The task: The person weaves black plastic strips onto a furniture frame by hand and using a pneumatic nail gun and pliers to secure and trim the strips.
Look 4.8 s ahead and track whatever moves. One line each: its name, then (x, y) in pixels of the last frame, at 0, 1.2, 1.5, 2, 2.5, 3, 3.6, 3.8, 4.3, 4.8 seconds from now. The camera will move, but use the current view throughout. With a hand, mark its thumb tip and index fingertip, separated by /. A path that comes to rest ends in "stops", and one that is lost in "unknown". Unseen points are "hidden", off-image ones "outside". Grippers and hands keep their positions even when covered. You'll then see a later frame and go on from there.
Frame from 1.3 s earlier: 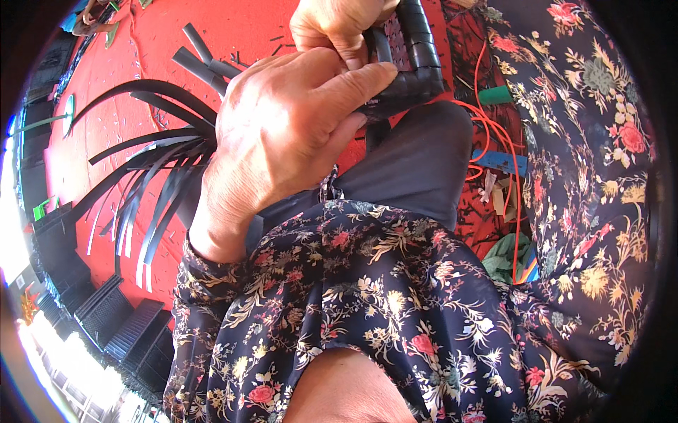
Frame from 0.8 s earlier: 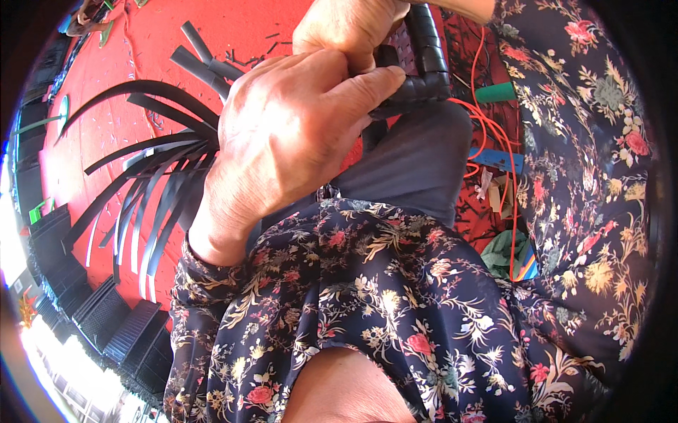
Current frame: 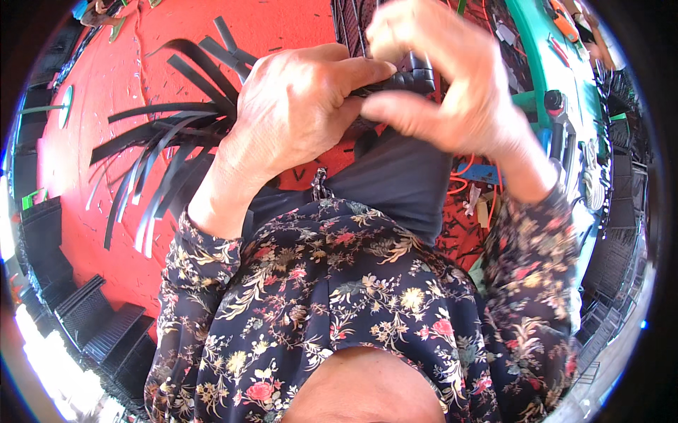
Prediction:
black woven furniture frame: (376, 82) (365, 80) (365, 71) (359, 79) (381, 76) (378, 88) (352, 97) (345, 93) (337, 87) (360, 82)
black plastic weaving strip: hidden (362, 91) (391, 117) (366, 50) (370, 48) (376, 36) hidden hidden hidden hidden
left hand: (352, 102)/(367, 75) (344, 84)/(356, 53) (342, 85)/(351, 59) (365, 88)/(336, 74) (368, 94)/(352, 70) (359, 83)/(359, 66) (340, 71)/(346, 54) (348, 71)/(349, 57) (332, 63)/(339, 50) (356, 72)/(352, 53)
right hand: (368, 92)/(378, 50) (339, 157)/(366, 150) (355, 119)/(368, 118) (353, 8)/(384, 17) (342, 22)/(376, 23) outside (366, 78)/(398, 50) (373, 74)/(391, 51) (390, 43)/(394, 22) (405, 37)/(404, 7)

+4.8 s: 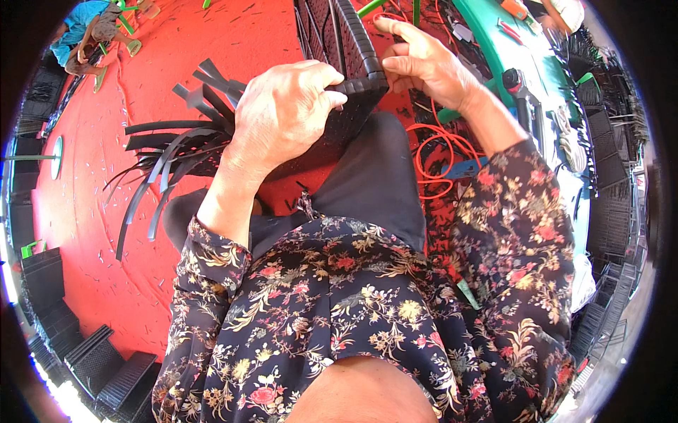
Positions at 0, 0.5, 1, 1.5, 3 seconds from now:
black woven furniture frame: (341, 108) (335, 112) (313, 114) (309, 119) (334, 106)
left hand: (337, 99)/(331, 82) (330, 94)/(328, 81) (314, 91)/(314, 76) (304, 83)/(309, 72) (327, 94)/(323, 79)
right hand: (377, 60)/(373, 27) (400, 110)/(396, 93) (421, 166)/(414, 158) (521, 416)/outside (518, 122)/(532, 121)

